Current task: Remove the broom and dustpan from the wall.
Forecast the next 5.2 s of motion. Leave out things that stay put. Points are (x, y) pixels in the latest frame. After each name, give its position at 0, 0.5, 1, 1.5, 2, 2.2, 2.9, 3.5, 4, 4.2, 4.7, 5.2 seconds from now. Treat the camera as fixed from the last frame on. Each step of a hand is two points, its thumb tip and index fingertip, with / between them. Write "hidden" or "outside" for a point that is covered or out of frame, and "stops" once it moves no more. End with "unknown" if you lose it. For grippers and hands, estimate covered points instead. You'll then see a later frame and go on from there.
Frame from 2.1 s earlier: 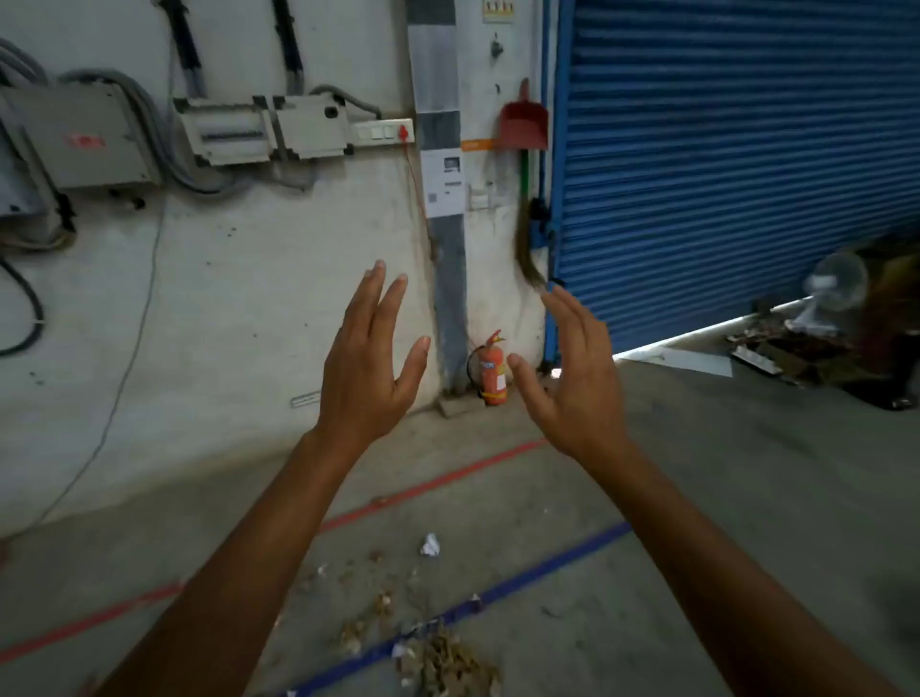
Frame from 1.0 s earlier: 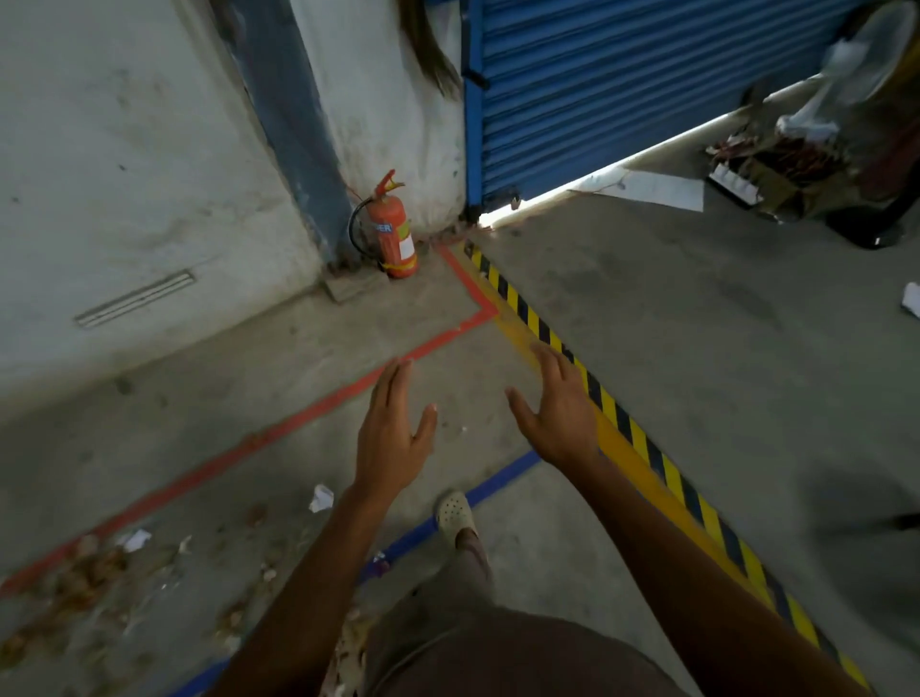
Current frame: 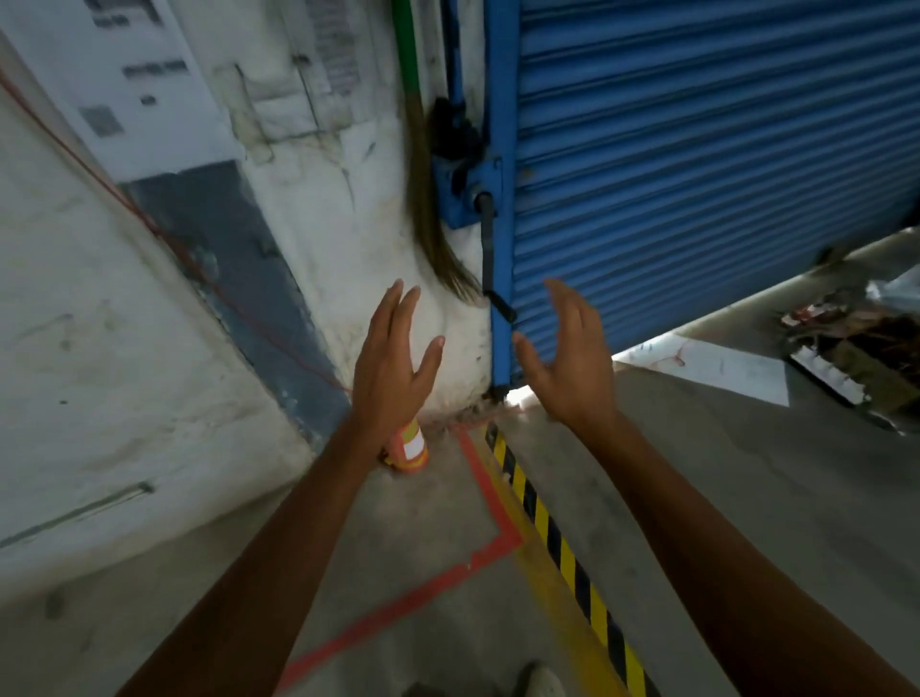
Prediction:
red plastic dustpan: outside outside outside outside outside outside outside outside (310, 69) (320, 134) (327, 330) (364, 605)
grass broom with green handle: (415, 122) (415, 122) (415, 122) (415, 122) (415, 122) (415, 122) (374, 13) outside (383, 139) (385, 215) (355, 323) (369, 436)
left hand: (439, 334)/(414, 289) (415, 104)/(394, 61) outside outside outside outside outside outside outside outside/(286, 1) (320, 242)/(327, 238) (317, 596)/(342, 561)
right hand: (519, 334)/(552, 285) (479, 102)/(497, 50) outside outside outside outside outside outside outside outside (359, 183)/(365, 208) (419, 416)/(427, 412)

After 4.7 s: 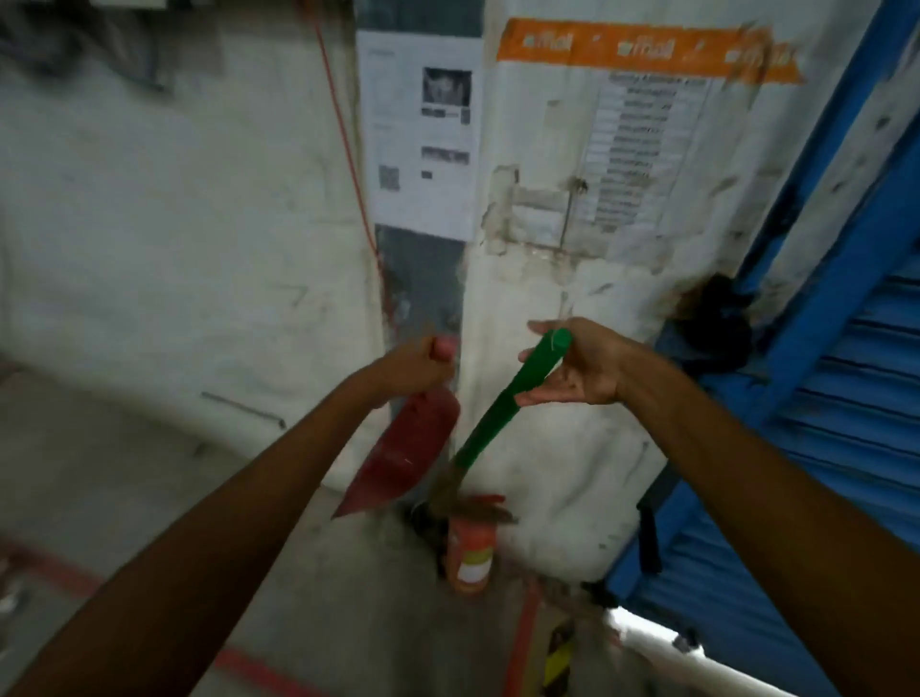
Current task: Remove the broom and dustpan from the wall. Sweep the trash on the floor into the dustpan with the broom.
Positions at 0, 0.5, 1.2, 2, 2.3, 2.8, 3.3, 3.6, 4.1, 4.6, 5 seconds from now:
red plastic dustpan: (405, 450) outside outside outside outside outside hidden hidden hidden hidden hidden
grass broom with green handle: (486, 428) (391, 597) outside outside outside outside outside outside outside outside hidden
left hand: (442, 373)/(448, 376) outside outside outside outside unknown
right hand: (524, 338)/(516, 364) (355, 680)/(361, 689) outside outside outside outside unknown

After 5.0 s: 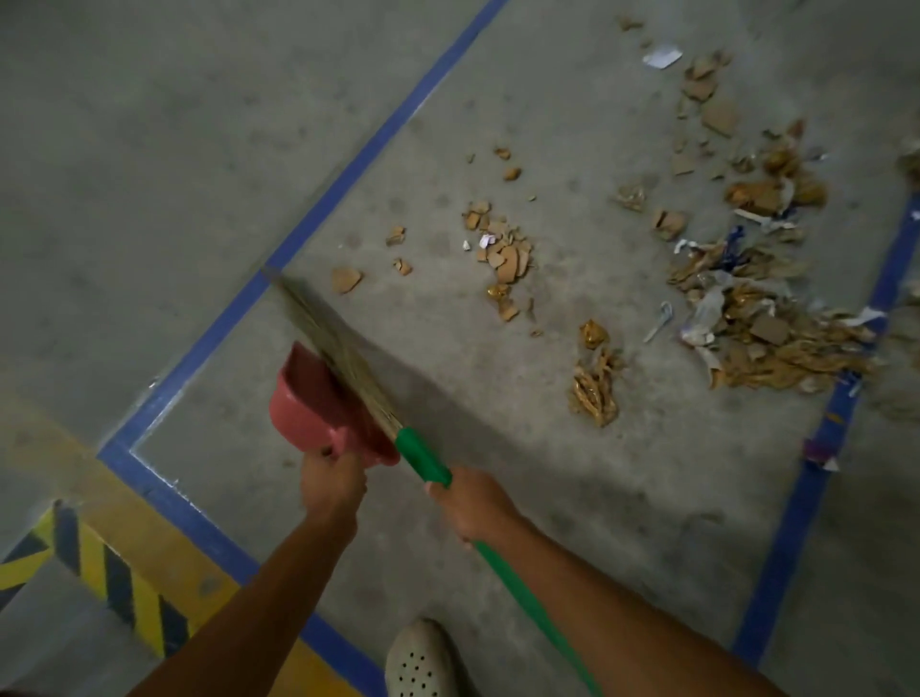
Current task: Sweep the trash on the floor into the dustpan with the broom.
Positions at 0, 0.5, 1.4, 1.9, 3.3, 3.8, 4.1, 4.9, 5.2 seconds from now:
red plastic dustpan: (319, 411) (382, 366) (505, 397) (606, 375) (520, 204) (536, 185) (590, 191) (548, 152) (478, 119)
grass broom with green handle: (424, 460) (525, 405) (690, 506) (761, 486) (610, 297) (643, 276) (745, 305) (677, 206) (556, 171)
pile of cardboard and paper scraps: (762, 319) (762, 319) (766, 324) (793, 319) (841, 234) (797, 242) (815, 258) (787, 266) (787, 266)
left hand: (348, 426)/(359, 449) (389, 386)/(383, 403) (503, 427)/(488, 441) (604, 404)/(577, 415) (537, 226)/(525, 248) (541, 201)/(523, 222) (593, 208)/(573, 227) (553, 167)/(539, 190) (486, 134)/(479, 157)
right hand: (431, 481)/(449, 492) (518, 410)/(519, 429) (692, 522)/(699, 543) (766, 510)/(769, 529) (636, 327)/(632, 334) (636, 292)/(631, 304) (733, 323)/(726, 332) (678, 241)/(672, 251) (570, 189)/(564, 201)

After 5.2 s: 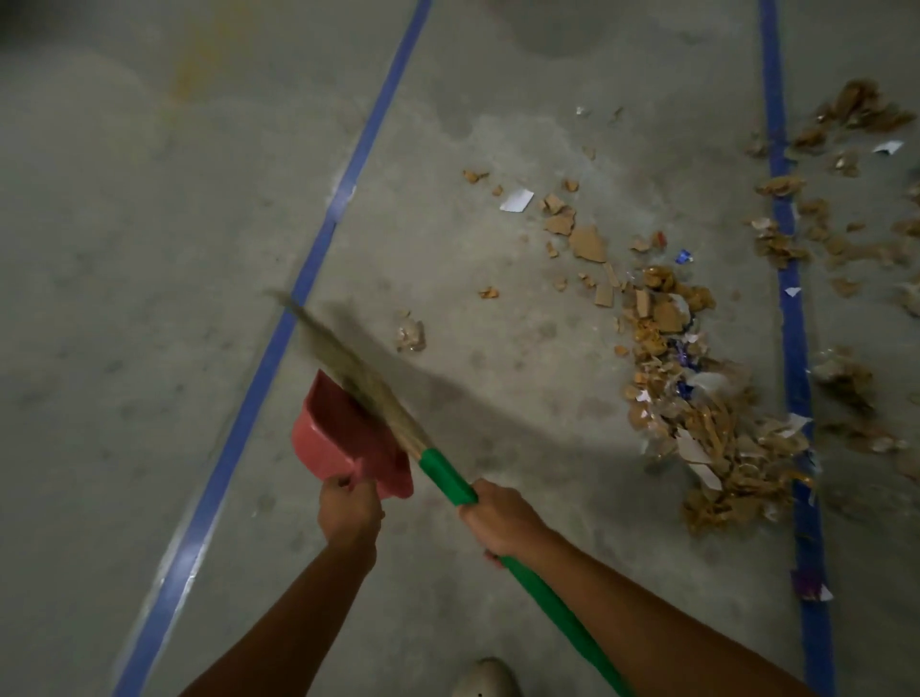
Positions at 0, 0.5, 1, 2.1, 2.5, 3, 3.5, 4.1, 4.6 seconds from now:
red plastic dustpan: (346, 440) (353, 418) (386, 353) (484, 214) (428, 180) (368, 157) (425, 199) (526, 222) (544, 210)
grass broom with green handle: (447, 479) (512, 442) (503, 391) (587, 309) (489, 245) (411, 203) (505, 308) (601, 322) (606, 311)
pile of cardboard and paper scraps: (704, 410) (704, 410) (704, 410) (710, 391) (699, 397) (699, 397) (698, 398) (721, 419) (720, 407)
left hand: (360, 459)/(361, 476) (360, 437)/(360, 453) (392, 373)/(385, 392) (483, 229)/(466, 254) (425, 196)/(419, 216) (365, 167)/(359, 188) (420, 211)/(409, 226) (514, 238)/(500, 249) (532, 224)/(515, 240)
right hand: (468, 506)/(466, 508) (516, 464)/(515, 480) (507, 416)/(503, 429) (547, 343)/(546, 363) (470, 292)/(484, 283) (402, 211)/(417, 224) (484, 310)/(484, 331) (586, 320)/(566, 326) (593, 313)/(576, 316)

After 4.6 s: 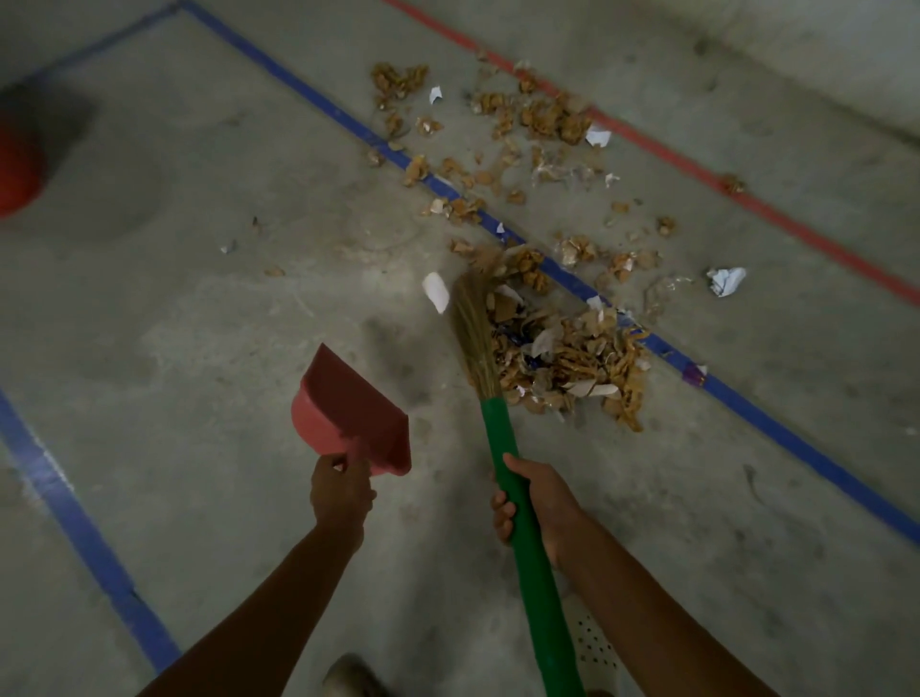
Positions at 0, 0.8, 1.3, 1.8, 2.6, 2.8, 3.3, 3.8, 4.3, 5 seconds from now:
red plastic dustpan: (349, 414) (209, 468) (148, 483) (69, 398) (16, 282) (47, 287) (131, 263) (147, 262) (192, 261) (183, 231)
grass broom with green handle: (505, 453) (325, 482) (340, 468) (292, 374) (155, 320) (178, 325) (295, 330) (230, 326) (349, 348) (305, 322)
left hand: (359, 438)/(356, 457) (229, 481)/(239, 506) (162, 502)/(169, 519) (80, 420)/(92, 440) (35, 298)/(45, 315) (56, 303)/(66, 320) (129, 286)/(128, 298) (149, 277)/(154, 297) (187, 276)/(189, 293) (179, 246)/(182, 262)
right hand: (499, 463)/(495, 483) (338, 510)/(356, 506) (339, 487)/(360, 494) (286, 396)/(303, 401) (159, 335)/(192, 340) (173, 338)/(203, 347) (281, 344)/(290, 358) (221, 338)/(249, 351) (333, 358)/(341, 379) (290, 333)/(301, 352)

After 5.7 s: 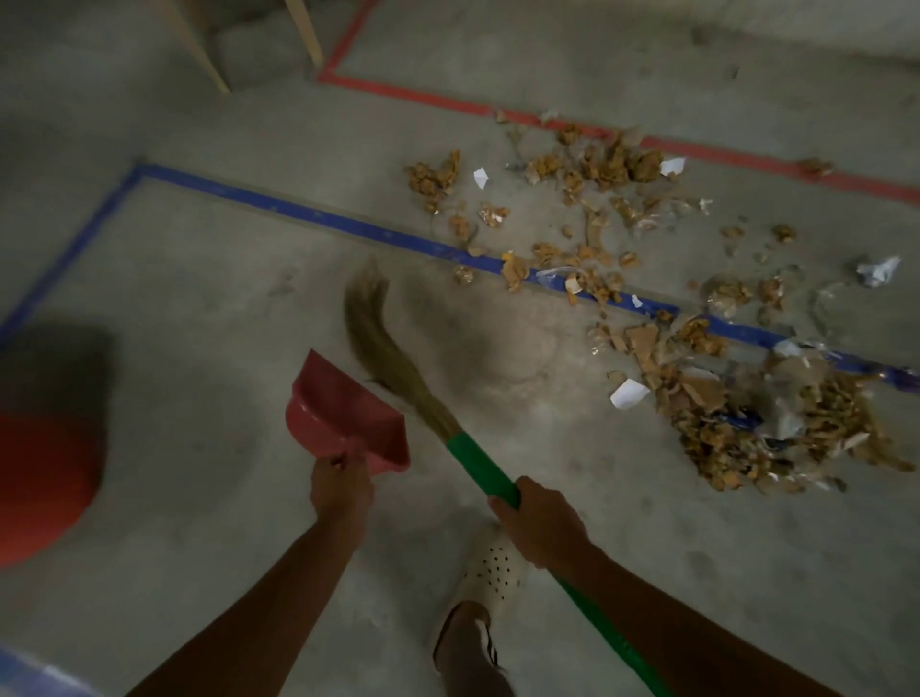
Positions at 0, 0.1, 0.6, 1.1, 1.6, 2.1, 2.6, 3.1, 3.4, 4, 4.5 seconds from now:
red plastic dustpan: (345, 415) (339, 397) (338, 319) (335, 288) (386, 270) (419, 259) (460, 292) (509, 300) (484, 284) (308, 203) (313, 178)
grass broom with green handle: (479, 466) (457, 448) (422, 361) (405, 322) (518, 349) (487, 313) (555, 419) (604, 417) (548, 372) (400, 276) (379, 237)
pile of cardboard and paper scraps: (762, 410) (762, 410) (762, 410) (762, 410) (721, 373) (681, 305) (722, 350) (744, 350) (745, 404) stops
left hand: (357, 440)/(357, 451) (351, 421)/(351, 432) (344, 343)/(343, 354) (335, 306)/(333, 320) (384, 285)/(376, 302) (412, 281)/(405, 286) (452, 310)/(442, 316) (504, 318)/(491, 331) (471, 314)/(460, 322) (313, 223)/(303, 241) (317, 199)/(307, 213)
right hand: (489, 492)/(509, 504) (468, 474)/(487, 483) (421, 375)/(439, 388) (403, 335)/(417, 351) (505, 355)/(499, 374) (480, 323)/(484, 342) (545, 435)/(548, 458) (588, 443)/(583, 461) (533, 405)/(534, 422) (397, 302)/(408, 317) (382, 255)/(396, 270)

